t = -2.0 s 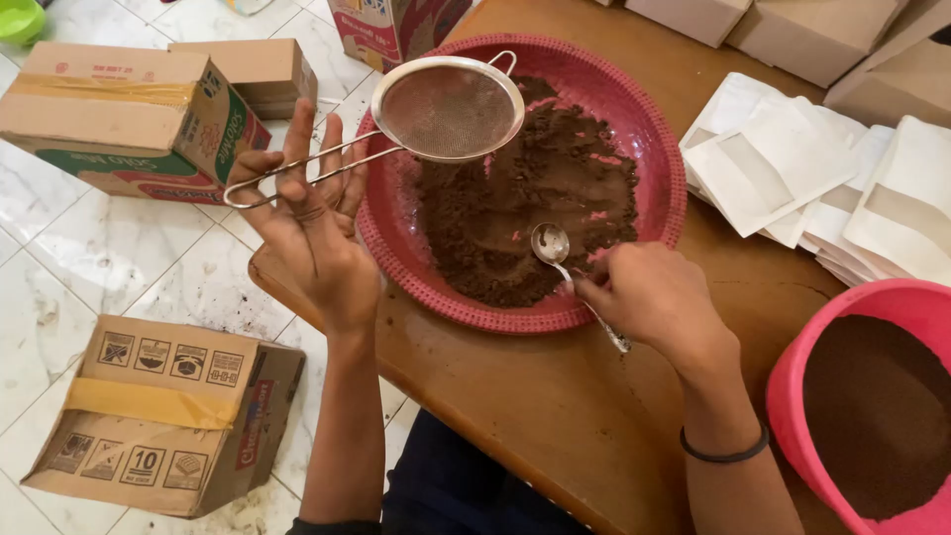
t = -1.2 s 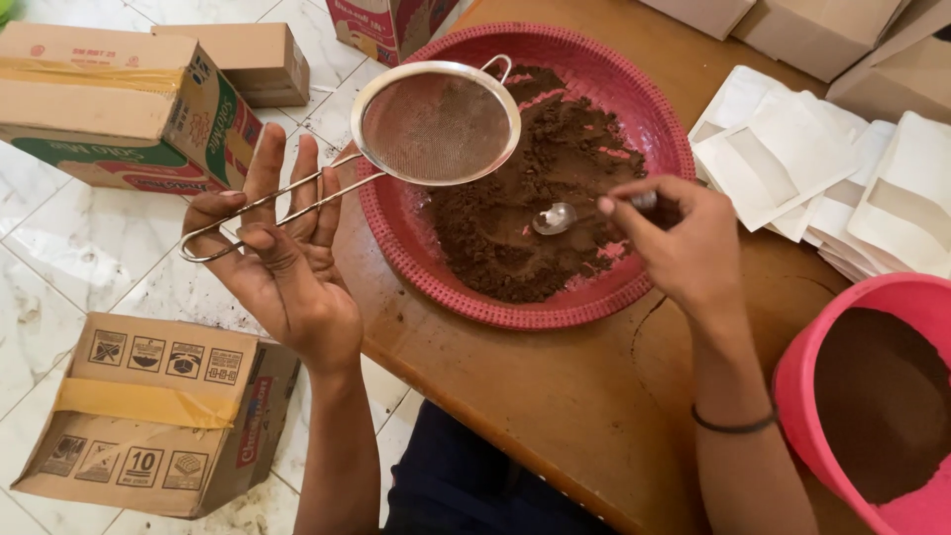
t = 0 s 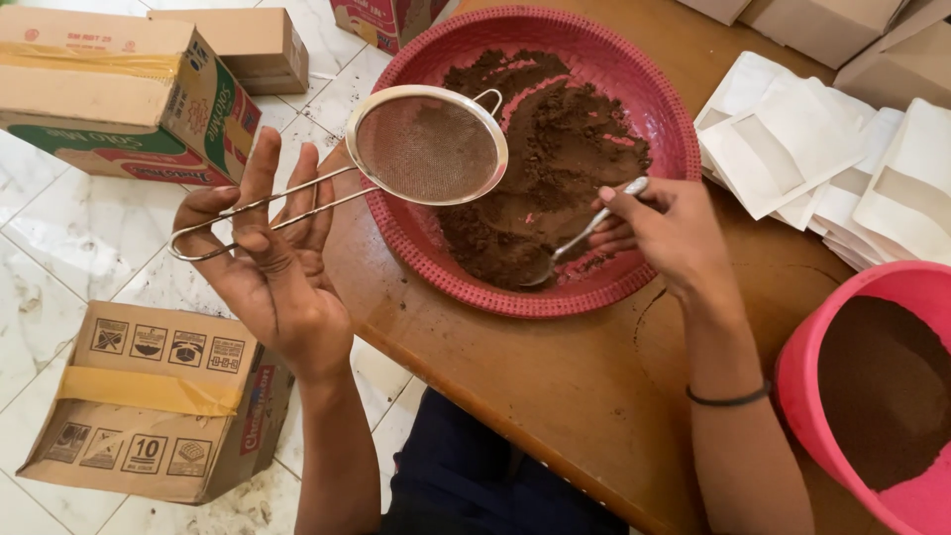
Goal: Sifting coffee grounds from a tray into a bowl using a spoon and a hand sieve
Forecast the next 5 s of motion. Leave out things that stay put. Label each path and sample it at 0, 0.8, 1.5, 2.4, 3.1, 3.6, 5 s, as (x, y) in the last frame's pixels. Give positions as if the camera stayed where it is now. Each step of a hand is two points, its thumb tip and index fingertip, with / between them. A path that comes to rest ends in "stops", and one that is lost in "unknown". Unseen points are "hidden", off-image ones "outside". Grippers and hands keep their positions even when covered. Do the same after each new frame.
metal hand sieve: (426, 146) (411, 146) (505, 176) (485, 180) (426, 167) (405, 163) (486, 189)
metal spoon: (576, 239) (557, 190) (594, 174) (535, 195) (636, 126) (551, 170) (579, 173)
left hand: (252, 223)/(238, 200) (234, 220)/(223, 197) (354, 195)/(333, 177) (322, 197)/(310, 201) (275, 209)/(228, 212) (257, 216)/(204, 223) (351, 200)/(301, 203)
right hand: (600, 193)/(592, 208) (591, 182)/(589, 174) (637, 168)/(632, 156) (576, 237)/(547, 221) (637, 139)/(632, 124) (577, 178)/(569, 163) (614, 160)/(603, 159)

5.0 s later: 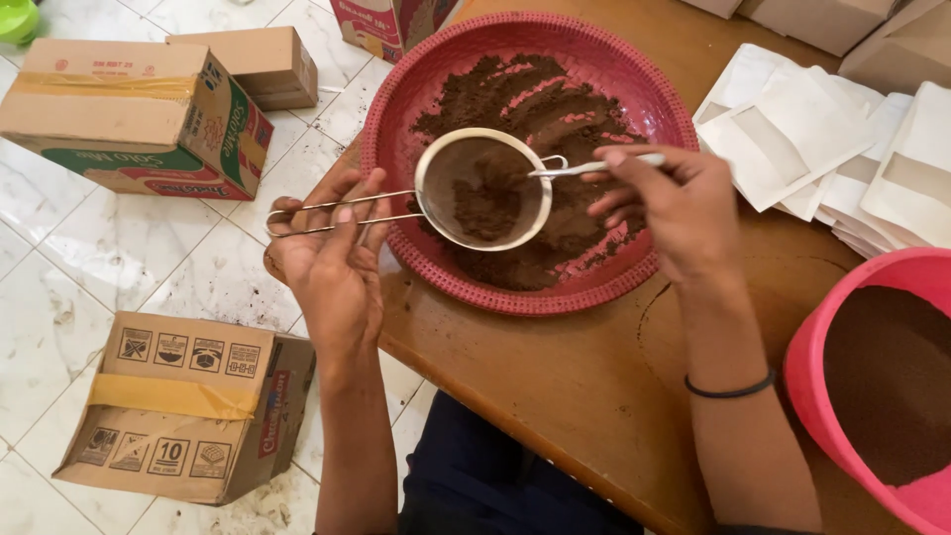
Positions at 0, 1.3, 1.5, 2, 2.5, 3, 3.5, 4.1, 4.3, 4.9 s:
metal hand sieve: (481, 190) (433, 160) (446, 163) (525, 189) (726, 241) outside outside outside (910, 399) (891, 371)
metal spoon: (572, 171) (591, 140) (616, 185) (613, 271) stops
pink plastic bowl: (895, 383) (895, 383) (895, 383) (895, 383) (895, 383) (895, 383) (895, 383) (892, 379) (853, 382) (807, 368)
left hand: (351, 206)/(303, 211) (299, 212)/(247, 218) (309, 209)/(257, 218) (393, 234)/(350, 238) (580, 288)/(528, 291) (860, 398)/(814, 369) outside (805, 363)/(805, 288) (753, 348)/(751, 274) outside
right hand: (605, 157)/(595, 156) (638, 171)/(626, 155) (659, 186)/(650, 177) (674, 273)/(698, 260) (660, 321)/(591, 312) (865, 374)/(813, 326) outside/(902, 437) outside outside outside

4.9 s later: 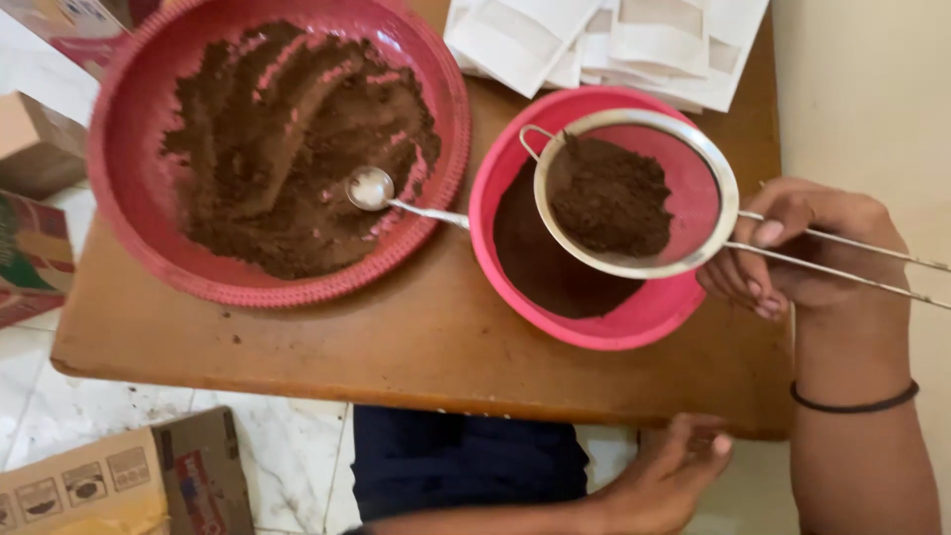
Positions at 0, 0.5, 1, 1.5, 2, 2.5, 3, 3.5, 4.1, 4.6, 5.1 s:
metal hand sieve: (635, 193) (635, 215) (652, 205) (657, 190) (654, 120) (628, 108) (608, 153) (634, 177) (644, 173) (661, 162) (659, 166)
left hand: (724, 441)/(719, 424) (786, 485)/outside (599, 430)/(613, 434) (575, 111)/(524, 156) (557, 85)/(493, 130) (541, 90)/(484, 141) (530, 106)/(481, 148) (538, 91)/(514, 112) (561, 107)/(547, 102) (553, 99)/(558, 96) (520, 117)/(527, 104)
right hand: (767, 236)/(760, 295) (768, 266)/(757, 315) (795, 242)/(805, 289) (806, 214)/(820, 256) (805, 115)/(789, 125) outside/(728, 98) (707, 206)/(682, 162) (732, 206)/(714, 163) (744, 214)/(738, 159) (762, 205)/(748, 155) (763, 209)/(748, 149)

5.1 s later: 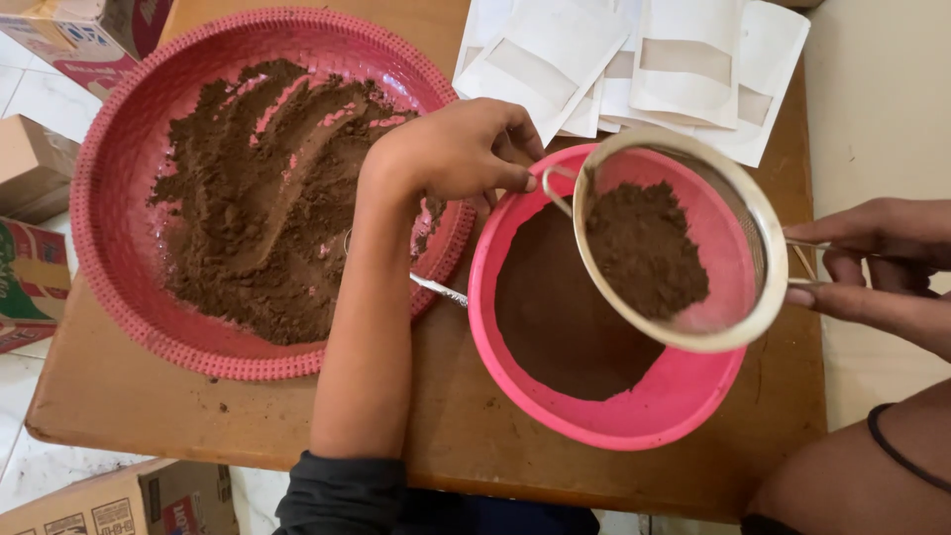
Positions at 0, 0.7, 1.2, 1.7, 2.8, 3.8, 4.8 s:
metal hand sieve: (679, 239) (695, 228) (698, 272) (663, 250) (643, 273) (657, 230) (667, 244)
left hand: (526, 183)/(534, 167) (563, 159)/(563, 136) (543, 172)/(551, 149) (542, 168)/(549, 139) (557, 176)/(556, 136) (558, 177)/(557, 150) (524, 194)/(539, 170)
right hand: (798, 300)/(782, 230) (812, 296)/(801, 226) (829, 323)/(801, 247) (783, 308)/(762, 235) (776, 319)/(740, 261) (778, 292)/(765, 230) (785, 302)/(770, 240)

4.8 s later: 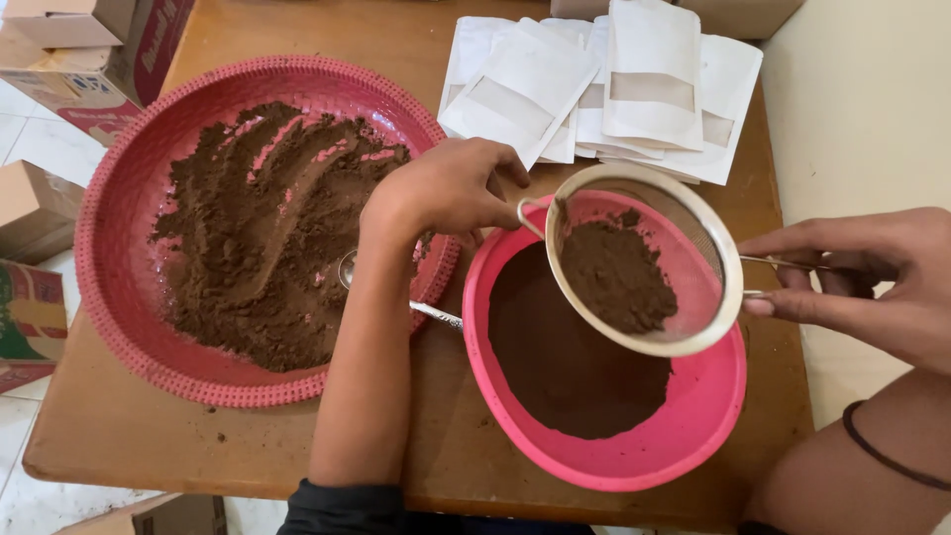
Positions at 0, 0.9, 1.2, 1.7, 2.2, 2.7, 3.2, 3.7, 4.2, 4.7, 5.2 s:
metal hand sieve: (643, 260) (641, 257) (639, 244) (635, 255) (627, 264) (627, 256) (634, 246) (620, 239) (626, 240) (628, 231) (620, 234)
left hand: (506, 219)/(521, 196) (514, 207)/(530, 180) (513, 197)/(518, 172) (537, 201)/(544, 174) (515, 203)/(524, 180) (527, 198)/(533, 172) (530, 85)/(529, 84) (430, 58)/(509, 74) (452, 60)/(522, 91) (498, 55)/(539, 108) (502, 54)/(542, 106)
right hand: (755, 310)/(736, 253) (750, 311)/(730, 255) (743, 299)/(728, 247) (746, 307)/(727, 253) (741, 314)/(717, 254) (738, 312)/(718, 252) (735, 300)/(717, 247) (722, 295)/(708, 239) (726, 297)/(709, 237) (725, 287)/(725, 243) (724, 291)/(718, 243)

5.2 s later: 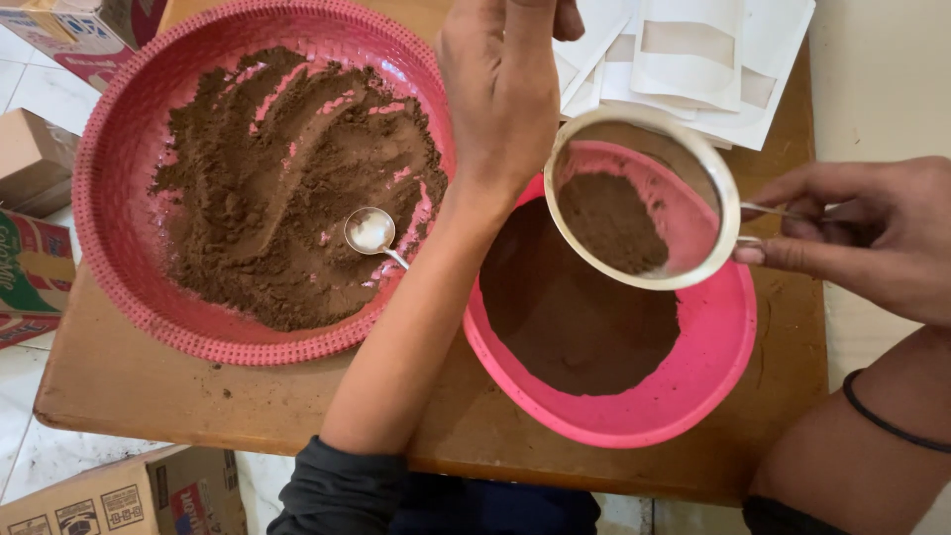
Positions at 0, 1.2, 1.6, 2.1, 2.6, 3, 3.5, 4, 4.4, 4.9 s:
metal hand sieve: (642, 198) (613, 218) (641, 188) (635, 198) (655, 192) (665, 182) (665, 195) (668, 187) (660, 220) (660, 201)
right hand: (751, 261)/(749, 209) (723, 272)/(727, 226) (739, 254)/(743, 221) (739, 251)/(743, 217) (751, 252)/(752, 218) (762, 247)/(765, 215) (763, 253)/(762, 218) (763, 253)/(763, 220) (770, 275)/(762, 238) (762, 277)/(765, 236)

